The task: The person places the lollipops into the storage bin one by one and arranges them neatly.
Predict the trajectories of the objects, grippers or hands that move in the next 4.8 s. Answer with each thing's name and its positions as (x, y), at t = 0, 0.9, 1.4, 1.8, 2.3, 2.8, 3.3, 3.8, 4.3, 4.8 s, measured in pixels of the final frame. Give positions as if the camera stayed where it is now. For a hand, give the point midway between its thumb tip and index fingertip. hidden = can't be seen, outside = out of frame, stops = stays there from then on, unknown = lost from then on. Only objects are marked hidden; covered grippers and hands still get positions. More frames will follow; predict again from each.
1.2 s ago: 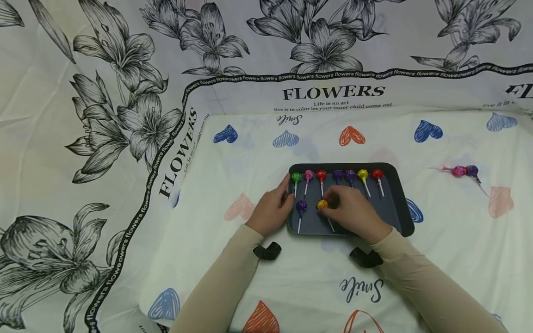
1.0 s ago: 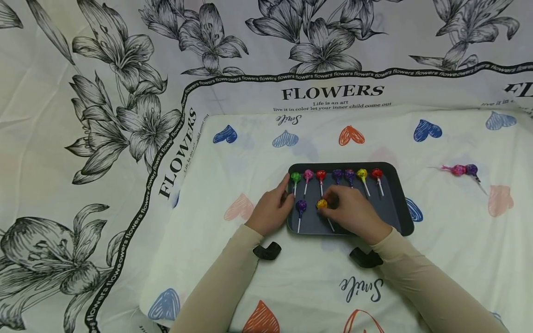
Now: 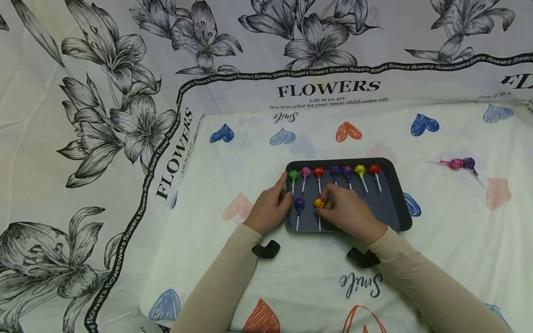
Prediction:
purple lollipop: (469, 164) (469, 164) (469, 164) (469, 164) (469, 164) (469, 164) (469, 164) (474, 162) (475, 164) (483, 163)
right hand: (314, 210) (335, 196) (358, 186) (387, 173) (427, 158) (454, 155) (471, 155) (469, 162) (470, 163) (479, 162)

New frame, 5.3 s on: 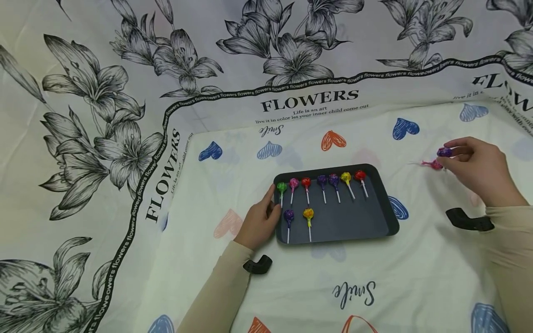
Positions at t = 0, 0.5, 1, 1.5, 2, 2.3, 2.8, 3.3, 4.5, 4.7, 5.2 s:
purple lollipop: (445, 153) (410, 162) (380, 170) (348, 182) (331, 197) (327, 204) (327, 206) stops
right hand: (441, 152) (404, 162) (374, 171) (342, 183) (326, 199) (323, 207) (322, 210) (322, 212) (338, 193) (346, 187) (370, 173)

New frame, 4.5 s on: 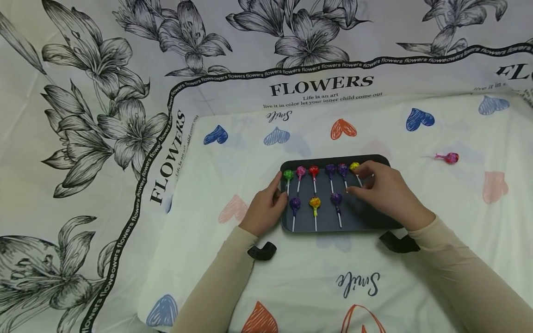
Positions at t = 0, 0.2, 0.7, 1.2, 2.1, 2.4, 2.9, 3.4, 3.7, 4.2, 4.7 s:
right hand: (348, 184) (357, 179) (383, 165) (402, 157) (438, 153) (448, 152) (449, 150) (449, 157) (450, 160) stops

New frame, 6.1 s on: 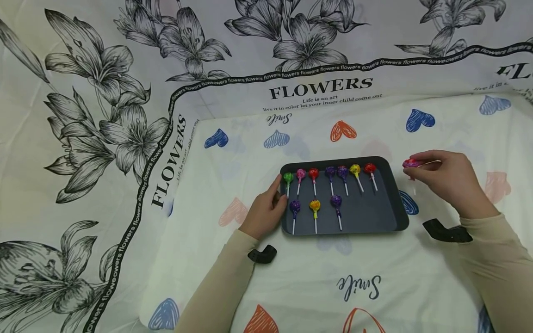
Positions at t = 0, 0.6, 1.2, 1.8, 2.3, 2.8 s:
pink lollipop: (411, 165) (394, 172) (377, 186) (363, 196) (359, 201) (360, 201)
right hand: (403, 166) (386, 175) (368, 188) (355, 199) (352, 205) (353, 206)

